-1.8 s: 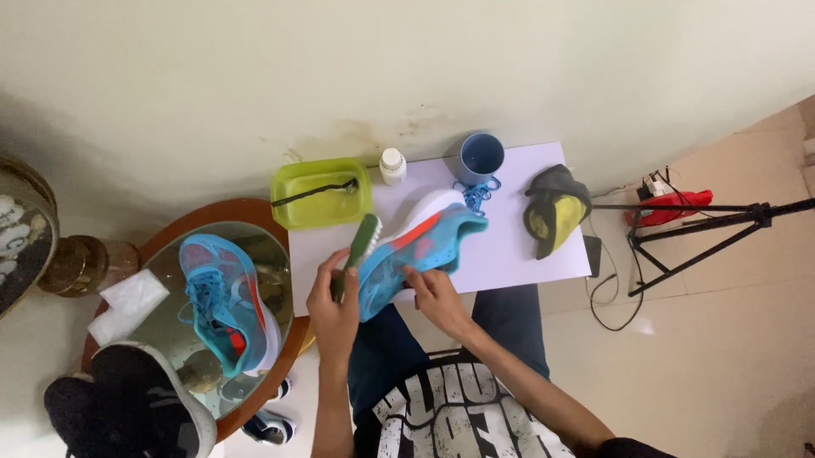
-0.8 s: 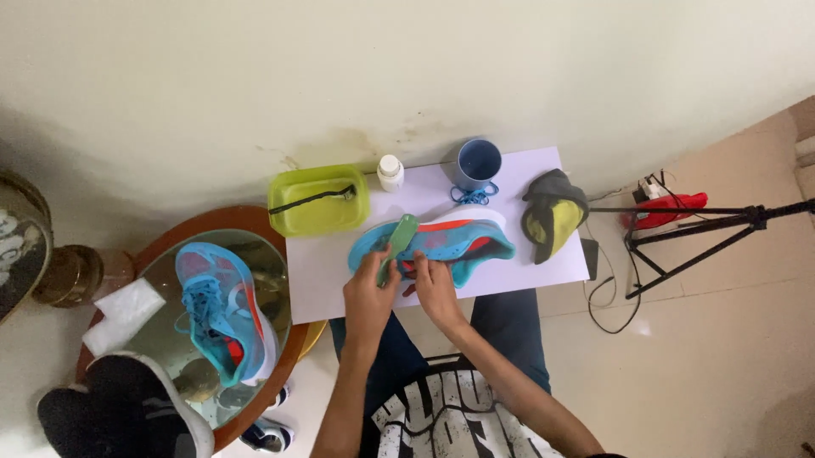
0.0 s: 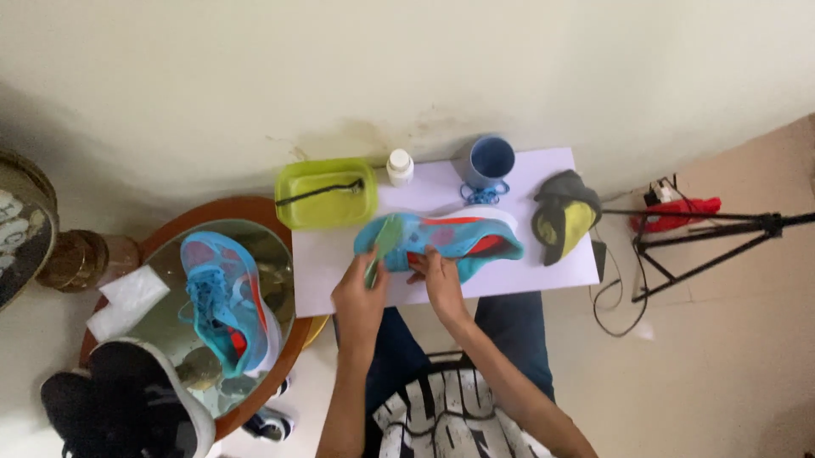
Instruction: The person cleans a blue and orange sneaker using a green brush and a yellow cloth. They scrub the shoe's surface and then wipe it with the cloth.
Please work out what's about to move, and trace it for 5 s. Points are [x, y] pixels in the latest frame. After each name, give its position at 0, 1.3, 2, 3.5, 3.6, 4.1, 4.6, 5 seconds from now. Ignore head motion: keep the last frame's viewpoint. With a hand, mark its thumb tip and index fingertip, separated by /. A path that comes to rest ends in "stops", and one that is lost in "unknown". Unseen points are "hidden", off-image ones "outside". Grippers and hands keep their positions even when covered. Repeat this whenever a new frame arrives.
blue and orange unlaced sneaker: [439, 242] [445, 244] [443, 245] [439, 234] [439, 235] [449, 245] [460, 261] [459, 258]
green brush: [381, 249] [363, 251] [386, 275] [379, 251] [390, 266] [376, 277] [382, 261] [388, 264]
left hand: [379, 264]/[377, 256] [363, 271]/[360, 262] [386, 297]/[381, 289] [386, 271]/[380, 266] [393, 287]/[386, 278] [377, 297]/[371, 292] [380, 278]/[380, 273] [391, 283]/[386, 283]
right hand: [430, 246]/[412, 251] [431, 243]/[413, 253] [432, 245]/[416, 248] [430, 227]/[420, 232] [429, 228]/[416, 233] [439, 242]/[422, 250] [435, 239]/[434, 239] [429, 282]/[439, 275]

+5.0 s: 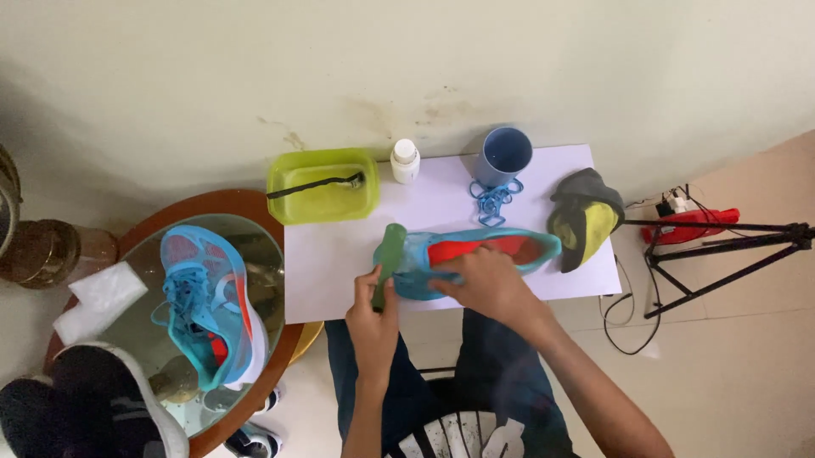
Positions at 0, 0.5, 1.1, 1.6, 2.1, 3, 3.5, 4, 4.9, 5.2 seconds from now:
green brush: [387, 263] [387, 259] [399, 278] [387, 285] [376, 257] [399, 271] [373, 273] [385, 251] [387, 238] [394, 294]
left hand: [390, 284]/[385, 285] [391, 280]/[385, 271] [403, 300]/[397, 292] [388, 306]/[381, 303] [378, 277]/[373, 276] [398, 288]/[398, 288] [375, 292]/[368, 297] [390, 270]/[384, 277] [384, 253]/[385, 258] [396, 311]/[395, 315]
right hand: [432, 285]/[444, 278] [424, 264]/[445, 266] [422, 262]/[434, 267] [420, 267]/[430, 265] [419, 265]/[433, 263] [411, 278]/[421, 236] [422, 274]/[429, 262] [422, 275]/[436, 266] [422, 278]/[429, 238] [423, 280]/[431, 238]

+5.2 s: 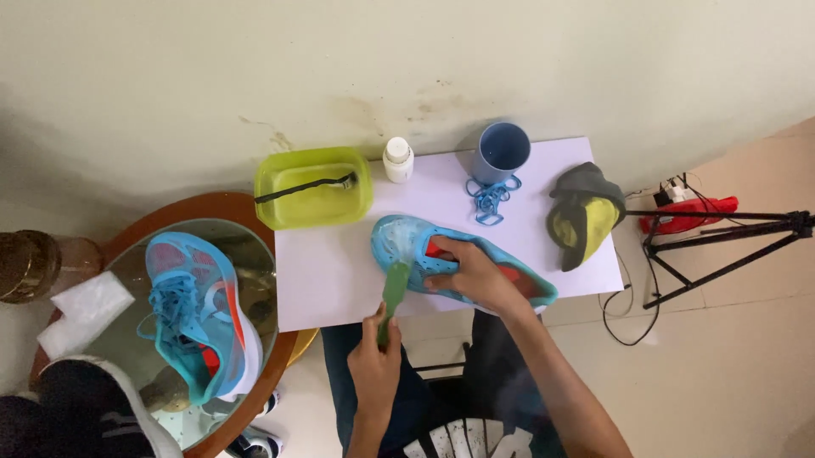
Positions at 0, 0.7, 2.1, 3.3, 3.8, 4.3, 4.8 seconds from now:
blue and orange unlaced sneaker: [461, 261] [460, 258] [466, 270] [467, 287] [466, 285] [464, 266] [465, 264]
green brush: [391, 300] [389, 247] [404, 253] [415, 265] [414, 274] [284, 228] [291, 204]
left hand: [393, 319]/[393, 322] [391, 268]/[387, 261] [404, 270]/[404, 264] [409, 286]/[412, 271] [409, 294]/[410, 285] [276, 247]/[273, 227] [290, 218]/[270, 208]
right hand: [421, 284]/[428, 240] [421, 281]/[420, 255] [432, 288]/[431, 260] [442, 307]/[417, 282] [428, 299]/[418, 291] [430, 285]/[422, 273] [429, 280]/[421, 269]

